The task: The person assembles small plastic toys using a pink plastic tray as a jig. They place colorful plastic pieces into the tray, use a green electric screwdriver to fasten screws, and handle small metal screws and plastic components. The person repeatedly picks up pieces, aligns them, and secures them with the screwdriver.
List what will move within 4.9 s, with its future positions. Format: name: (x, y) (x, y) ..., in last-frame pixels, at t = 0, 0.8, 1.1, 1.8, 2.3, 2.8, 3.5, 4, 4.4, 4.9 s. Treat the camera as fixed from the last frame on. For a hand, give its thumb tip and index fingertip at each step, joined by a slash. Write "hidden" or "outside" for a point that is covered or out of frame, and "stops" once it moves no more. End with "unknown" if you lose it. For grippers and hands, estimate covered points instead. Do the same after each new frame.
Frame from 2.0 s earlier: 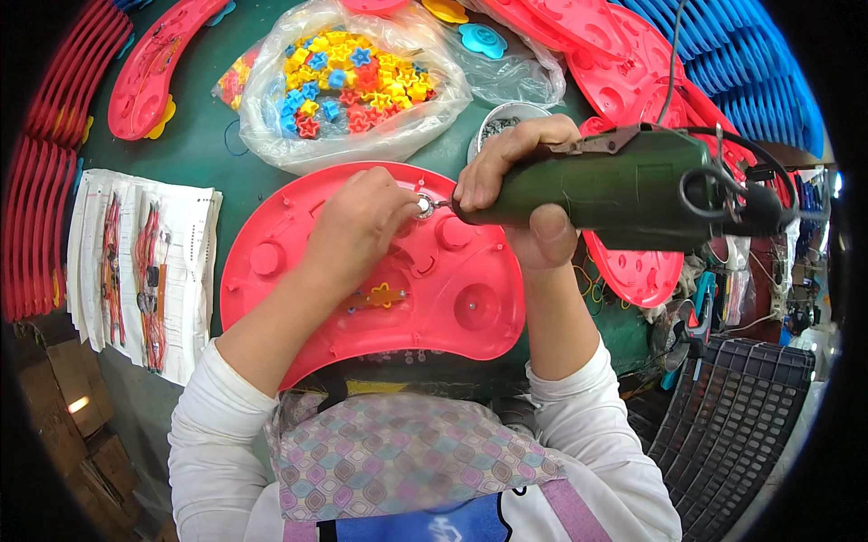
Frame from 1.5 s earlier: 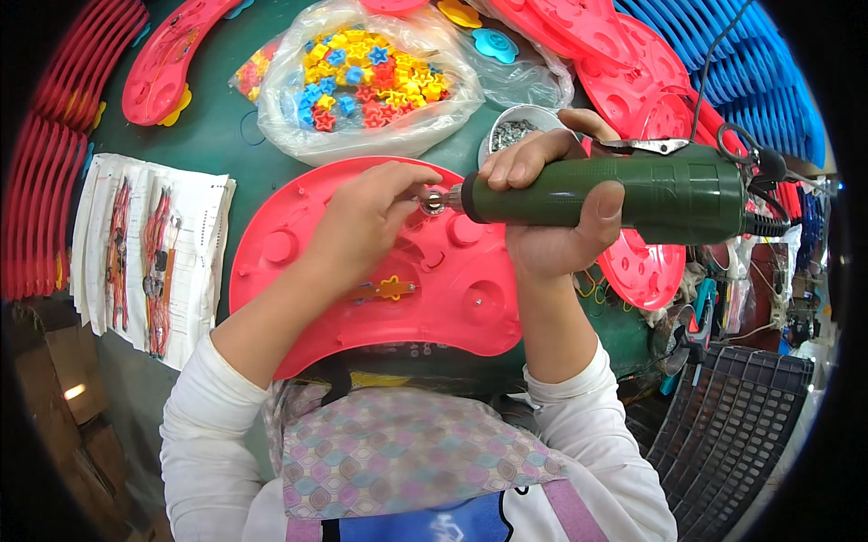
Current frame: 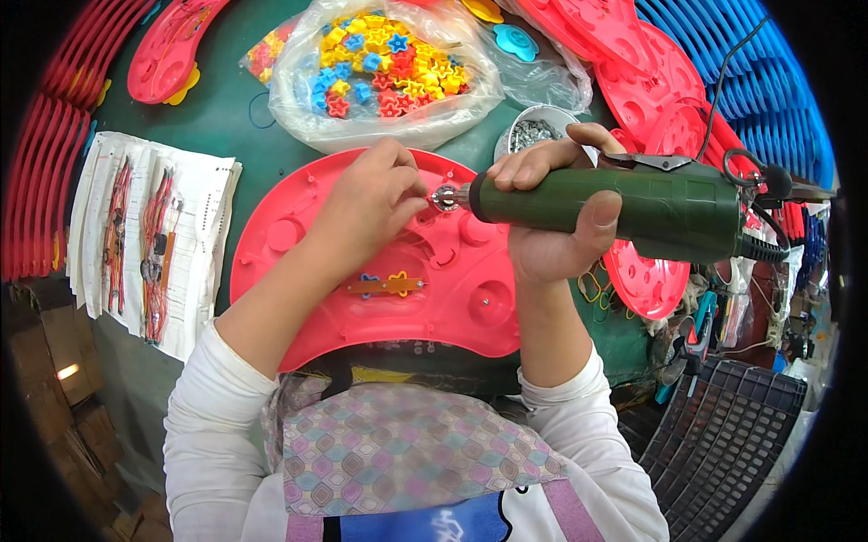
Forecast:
green electric screwdriver: (621, 207) (697, 280) (659, 276) (645, 247) stops
pink plastic tray with wiring: (391, 253) (383, 255) (389, 261) (377, 257) (373, 260) (374, 261) (373, 260) (371, 259) (376, 254) (374, 261)
left hand: (421, 207)/(417, 192) (420, 207)/(417, 195) (402, 178)/(400, 155) (348, 264)/(338, 257) (368, 225)/(361, 246) (342, 219)/(344, 196) (345, 241)/(330, 211) (351, 239)/(349, 221) (365, 243)/(362, 220) (384, 230)/(383, 227)
right hand: (614, 204)/(574, 121) (711, 287)/(671, 200) (660, 261)/(641, 233) (391, 252)/(377, 230) (392, 272)/(381, 249) (378, 218)/(359, 202) (361, 221)/(355, 214) (394, 204)/(397, 196) (403, 202)/(403, 192) (412, 222)/(386, 203)

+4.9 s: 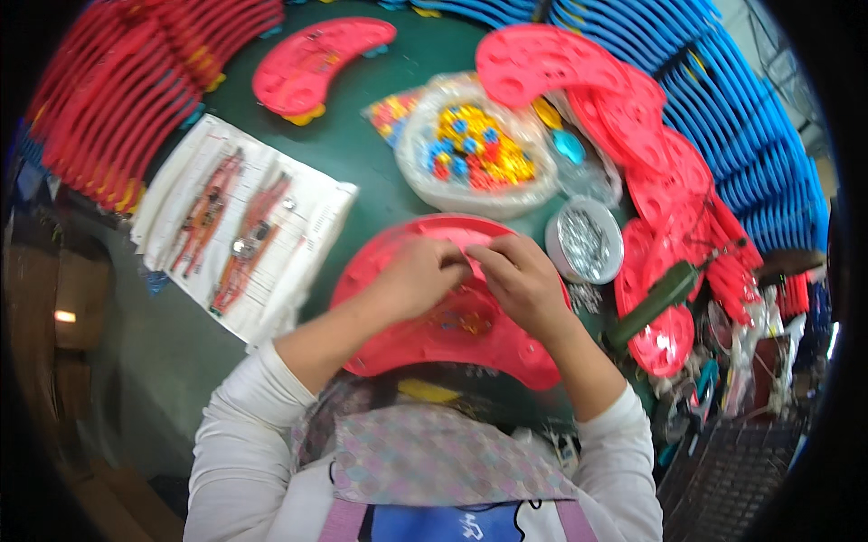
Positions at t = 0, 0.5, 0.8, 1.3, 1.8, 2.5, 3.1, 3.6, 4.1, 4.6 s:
pink plastic tray with wiring: (454, 291) (457, 298) (457, 297) (447, 238) (310, 40) (325, 53) stops
pink plastic tray: (549, 60) (549, 60) (549, 60) (549, 60) (549, 60) (549, 60) (549, 60) (559, 66) (518, 230) (479, 292)
yellow plastic flower disc: (547, 112) (547, 112) (547, 112) (547, 112) (548, 113) (497, 174) (358, 309) (351, 314) (351, 314) hidden
blue plastic flower disc: (570, 146) (570, 146) (570, 146) (570, 146) (562, 141) (548, 190) (523, 341) (527, 341) (527, 341) hidden
left hand: (464, 271)/(460, 271) (454, 268)/(464, 255) (444, 271)/(456, 250) (295, 229)/(301, 208) (264, 81)/(260, 76) (475, 195)/(480, 157) (350, 288)/(376, 269) (424, 214)/(430, 186) (321, 256)/(332, 215) (346, 292)/(337, 260)
right hand: (487, 268)/(476, 248) (497, 278)/(499, 271) (496, 278)/(501, 272) (554, 237)/(566, 216) (561, 152)/(556, 119) (546, 182)/(538, 163) (510, 328)/(518, 282) (506, 107)/(509, 92) (631, 273)/(595, 237) (536, 337)/(547, 305)

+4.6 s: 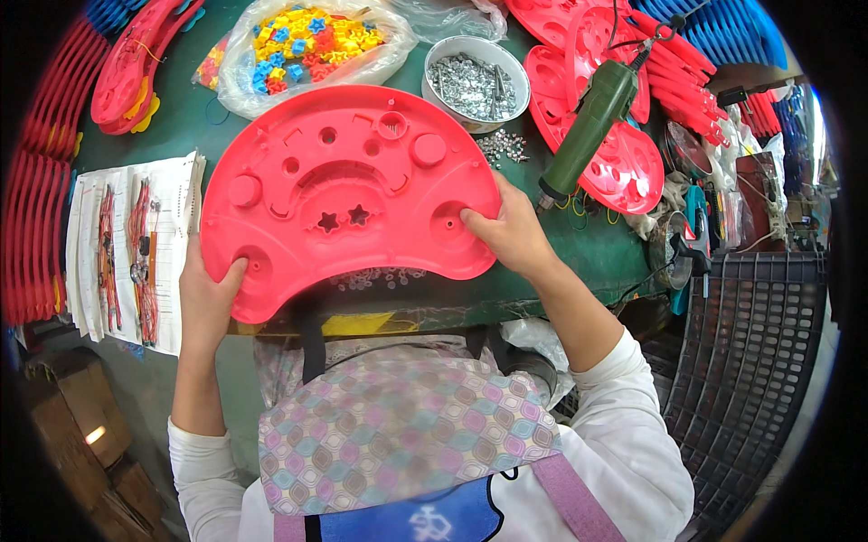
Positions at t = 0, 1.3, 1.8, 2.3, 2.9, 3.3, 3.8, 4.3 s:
pink plastic tray: (346, 190) (306, 187) stops
small blue plastic star: hidden hidden (304, 78) (294, 135) (313, 228) (330, 217) stops
small yellow plastic star: hidden hidden hidden (294, 61) (322, 198) (362, 214) stops
left hand: (238, 258)/(219, 232) (269, 154)/(269, 140) (275, 63)/(280, 58) (290, 67)/(282, 52) (330, 199)/(312, 184) (330, 239)/(330, 232) stops
right hand: (460, 212)/(462, 172) (339, 87)/(340, 71) (314, 86)/(312, 71) (315, 141)/(312, 118) (334, 225)/(325, 191) (366, 231)/(356, 210) (368, 228)/(376, 216) (367, 227)/(367, 210)

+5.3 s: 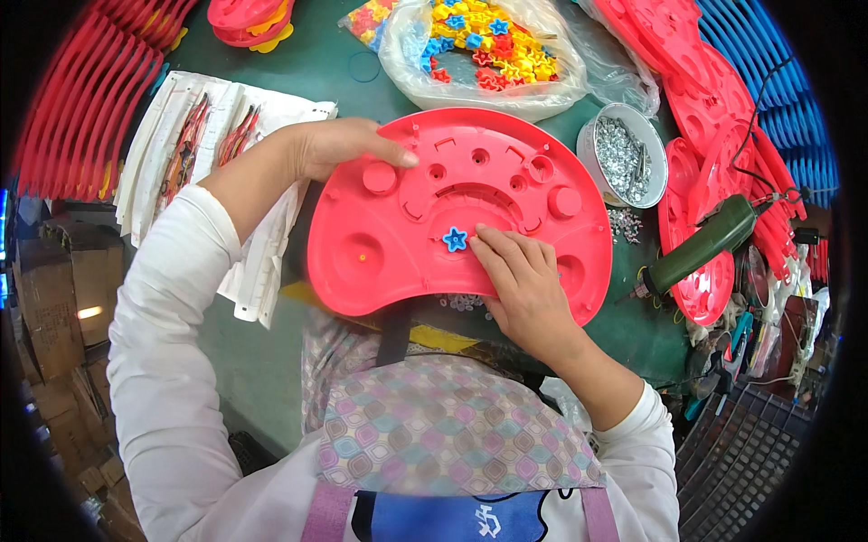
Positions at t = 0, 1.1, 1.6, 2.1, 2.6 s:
left hand: (418, 161)/(417, 171) (424, 167)/(433, 169) (439, 162)/(444, 155) (429, 179)/(438, 176) (431, 180)/(434, 153)

